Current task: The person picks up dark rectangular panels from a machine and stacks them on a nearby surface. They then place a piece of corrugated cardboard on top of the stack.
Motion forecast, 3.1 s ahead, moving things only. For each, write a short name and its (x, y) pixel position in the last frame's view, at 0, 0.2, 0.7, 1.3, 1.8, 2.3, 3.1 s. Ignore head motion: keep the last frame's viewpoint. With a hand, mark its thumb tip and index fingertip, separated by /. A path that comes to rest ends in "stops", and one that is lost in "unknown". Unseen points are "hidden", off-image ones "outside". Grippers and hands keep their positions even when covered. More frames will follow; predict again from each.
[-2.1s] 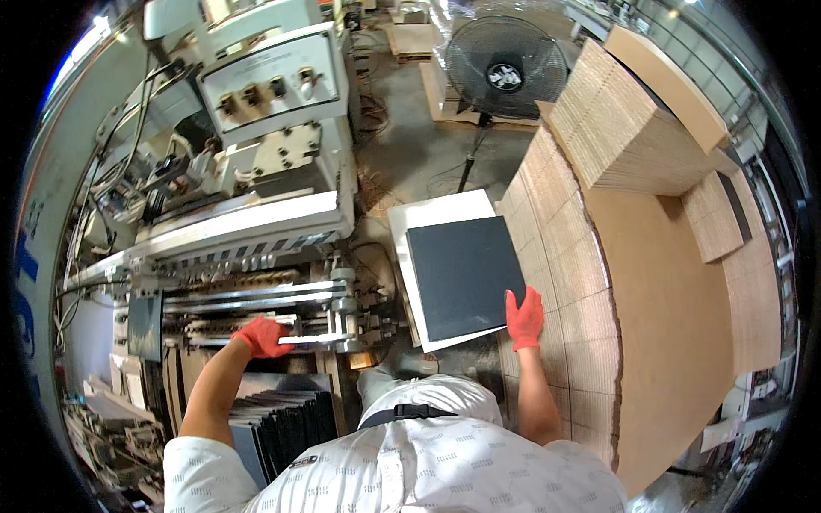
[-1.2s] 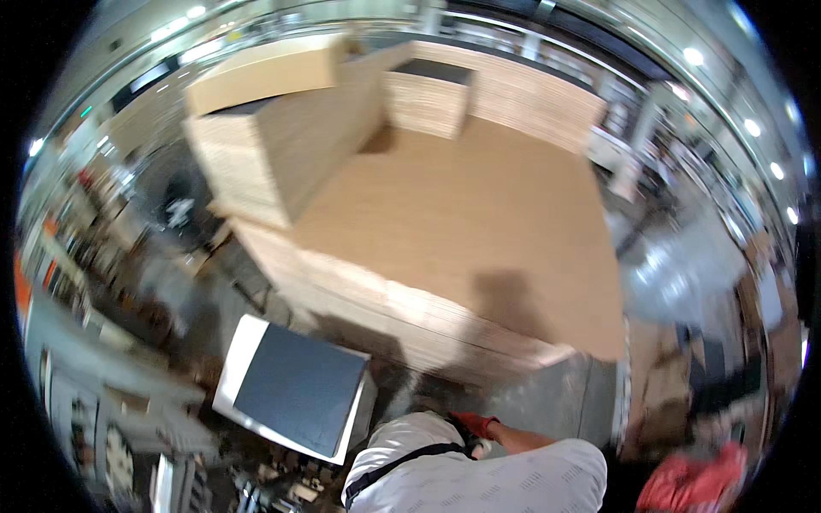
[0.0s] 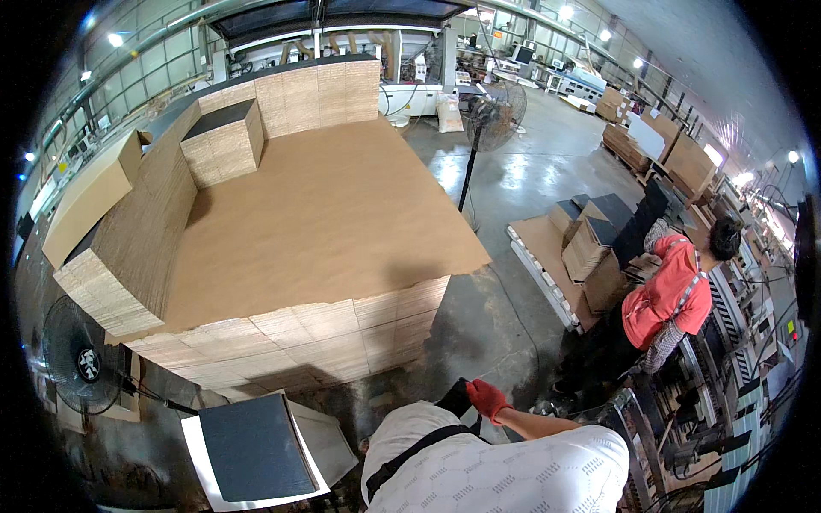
black smartphone: (457, 399) (468, 400) (465, 395) (444, 383) (440, 380) (429, 373) (415, 379)
left hand: (300, 495)/(284, 481) (302, 500)/(286, 487) outside outside outside outside outside
right hand: (467, 386)/(471, 389) (475, 379)/(473, 400) (471, 372)/(466, 386) (445, 358)/(448, 377) (438, 352)/(448, 363) (426, 347)/(435, 361) (401, 370)/(413, 385)

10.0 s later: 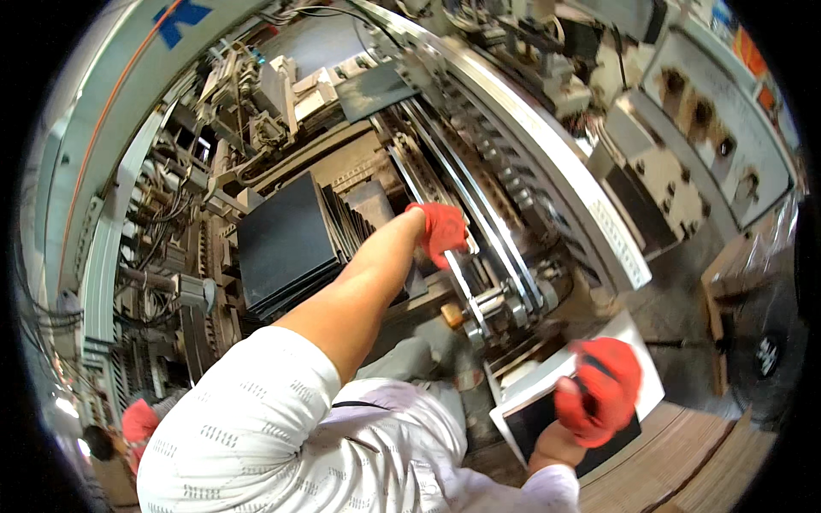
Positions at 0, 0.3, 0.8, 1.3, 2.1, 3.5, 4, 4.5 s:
dark rectangular panel: (285, 240) (285, 240) (285, 240) (285, 240) (287, 247) (427, 183) (445, 171) (445, 168)
left hand: (446, 269)/(452, 248) (446, 267)/(446, 246) (466, 292)/(476, 258) (288, 286)/(255, 250) (298, 318)/(280, 283) (402, 214)/(400, 222) (412, 192)/(413, 195) (410, 190)/(408, 199)
right hand: (554, 375)/(575, 368) (439, 288)/(454, 266) (461, 268)/(470, 257) (468, 259)/(472, 254) (473, 268)/(485, 260) (449, 267)/(465, 263) stops

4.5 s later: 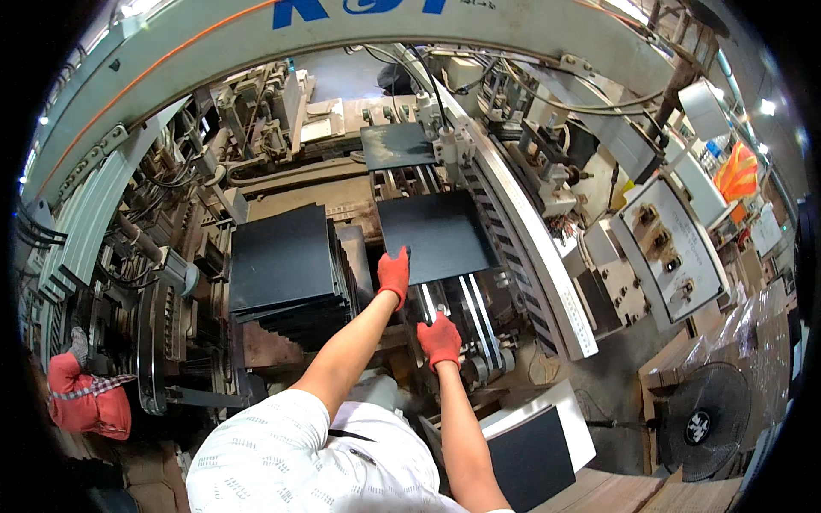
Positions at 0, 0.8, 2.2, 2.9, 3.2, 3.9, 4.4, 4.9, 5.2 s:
dark rectangular panel: (436, 236) (433, 237) (314, 219) (314, 219) (314, 219) (413, 230) (413, 321) (471, 451) (506, 479)
left hand: (404, 247)/(398, 254) (408, 251)/(401, 257) (92, 296)/(94, 262) (99, 307)/(99, 260) (261, 217)/(261, 195) (280, 242)/(270, 224) (276, 238)/(267, 222) stops
right hand: (424, 323)/(433, 323) (426, 322)/(436, 320) (459, 330)/(467, 333) (454, 327)/(462, 332) (447, 329)/(462, 330) (421, 285)/(422, 284) (430, 396)/(431, 387) outside outside

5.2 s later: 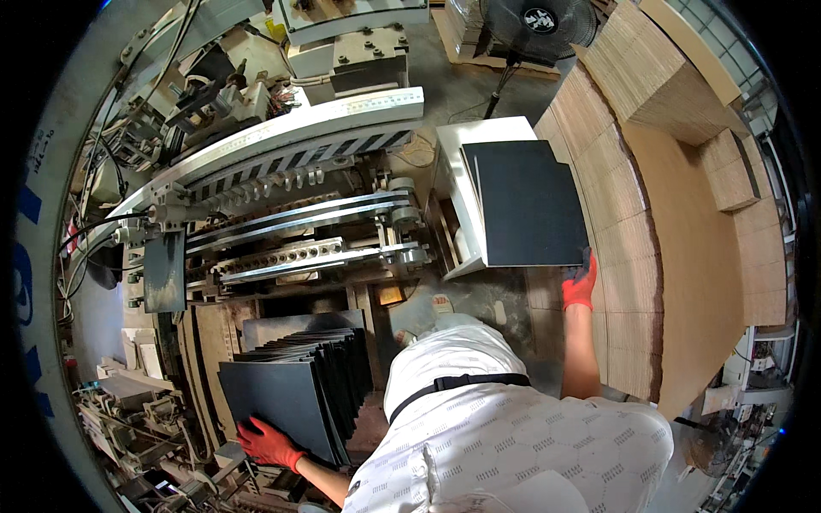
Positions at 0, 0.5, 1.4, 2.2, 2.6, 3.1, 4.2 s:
dark rectangular panel: (529, 205) (520, 187) (517, 193) stops
dark rectangular panel: (276, 404) (276, 404) (276, 404) (311, 403) (287, 325) (256, 247) (257, 248)
left hand: (251, 418)/(238, 425) (277, 435)/(263, 441) (329, 447)/(326, 460) (361, 409)/(353, 408) (323, 350)/(310, 351) (268, 277)/(265, 280) (268, 273)/(275, 285)
right hand: (594, 253)/(583, 246) (561, 203)/(576, 206) (357, 266)/(361, 248) stops

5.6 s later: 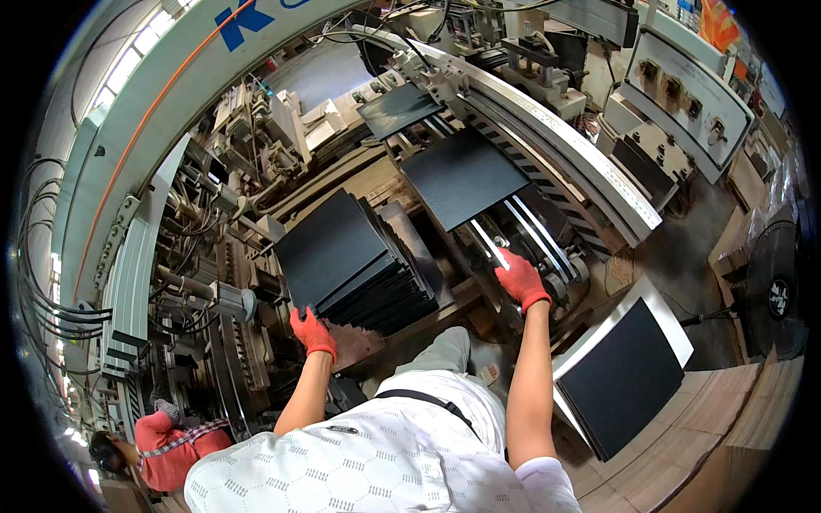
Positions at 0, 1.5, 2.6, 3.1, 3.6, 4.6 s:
dark rectangular panel: (463, 177) (463, 177) (467, 174) (466, 209) (514, 280) (630, 372)
dark rectangular panel: (330, 251) (343, 262) (339, 267) (344, 266) stops
left hand: (304, 305)/(294, 305) (359, 330)/(352, 319) (353, 311)/(354, 308) (345, 307)/(348, 309) (338, 324)/(331, 306) (330, 304)/(339, 303)
right hand: (499, 267)/(500, 248) (505, 268)/(504, 252) (477, 216)/(471, 223) (464, 256)/(465, 253) (504, 366)/(513, 337) (619, 417)/(638, 419)

